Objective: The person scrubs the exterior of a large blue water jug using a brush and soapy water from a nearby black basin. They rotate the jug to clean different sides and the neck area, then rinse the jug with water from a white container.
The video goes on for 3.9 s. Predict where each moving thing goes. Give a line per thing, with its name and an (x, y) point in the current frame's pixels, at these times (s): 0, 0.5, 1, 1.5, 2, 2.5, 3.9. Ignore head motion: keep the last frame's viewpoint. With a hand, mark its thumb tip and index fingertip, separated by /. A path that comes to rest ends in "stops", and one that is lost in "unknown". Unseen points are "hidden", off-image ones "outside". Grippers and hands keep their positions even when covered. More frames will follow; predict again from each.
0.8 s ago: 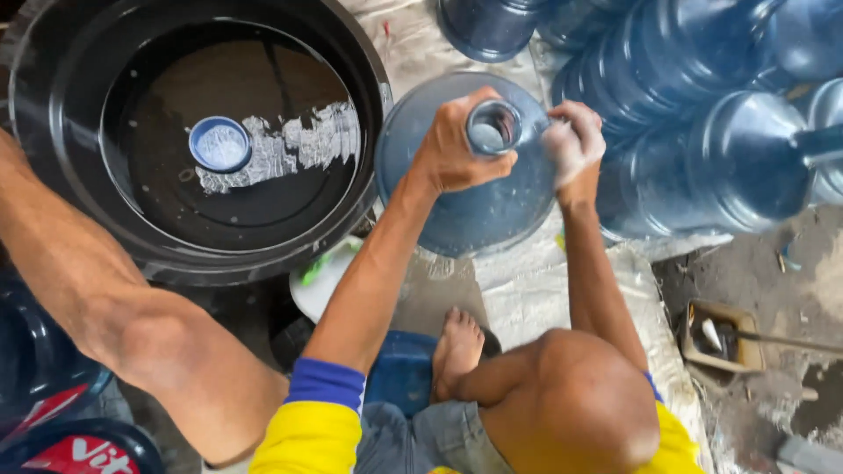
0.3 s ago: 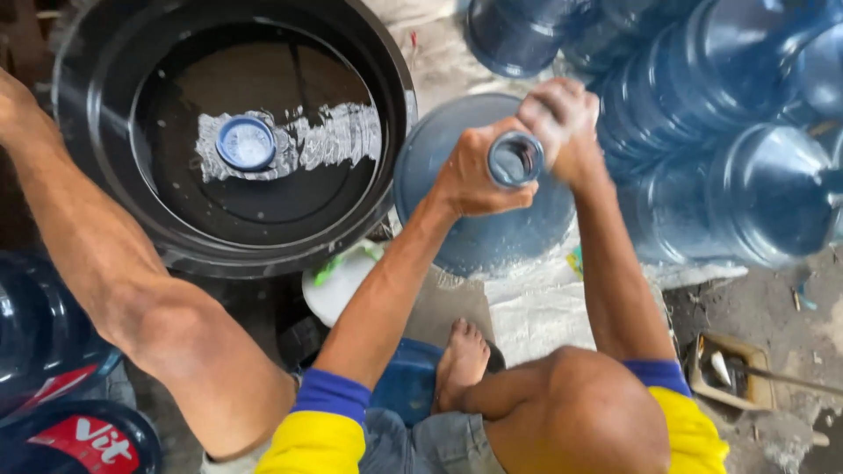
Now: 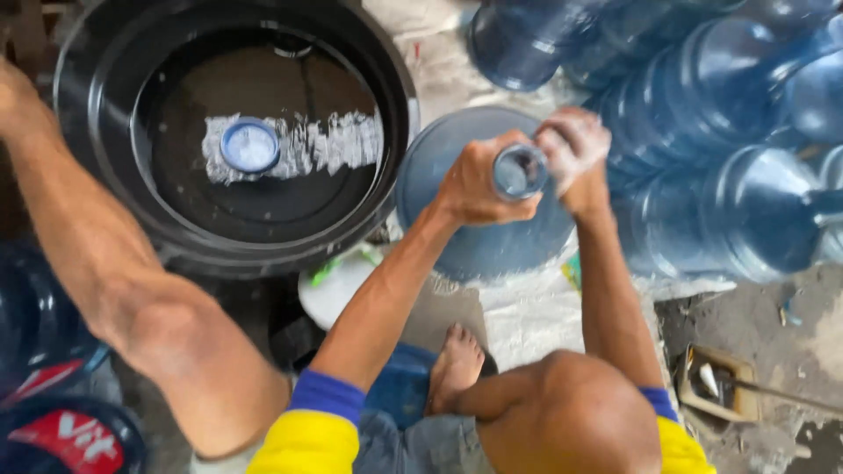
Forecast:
large blue water jug: (487, 196) (495, 187) (505, 172) (513, 163) (511, 158) (512, 159) (501, 188)
small dark scrubbing pad: (561, 138) (577, 181) (585, 193) (574, 213) (573, 227) (565, 229) (523, 88)
left hand: (534, 197)/(530, 166) (562, 187)/(553, 151) (578, 160)/(564, 123) (598, 138)/(572, 118) (597, 136)/(574, 102) (599, 138)/(571, 103) (530, 119)/(535, 77)
right hand: (538, 138)/(536, 137) (574, 173)/(581, 172) (586, 189)/(586, 173) (575, 204)/(579, 187) (567, 226)/(577, 207) (548, 225)/(578, 204) (539, 168)/(562, 152)

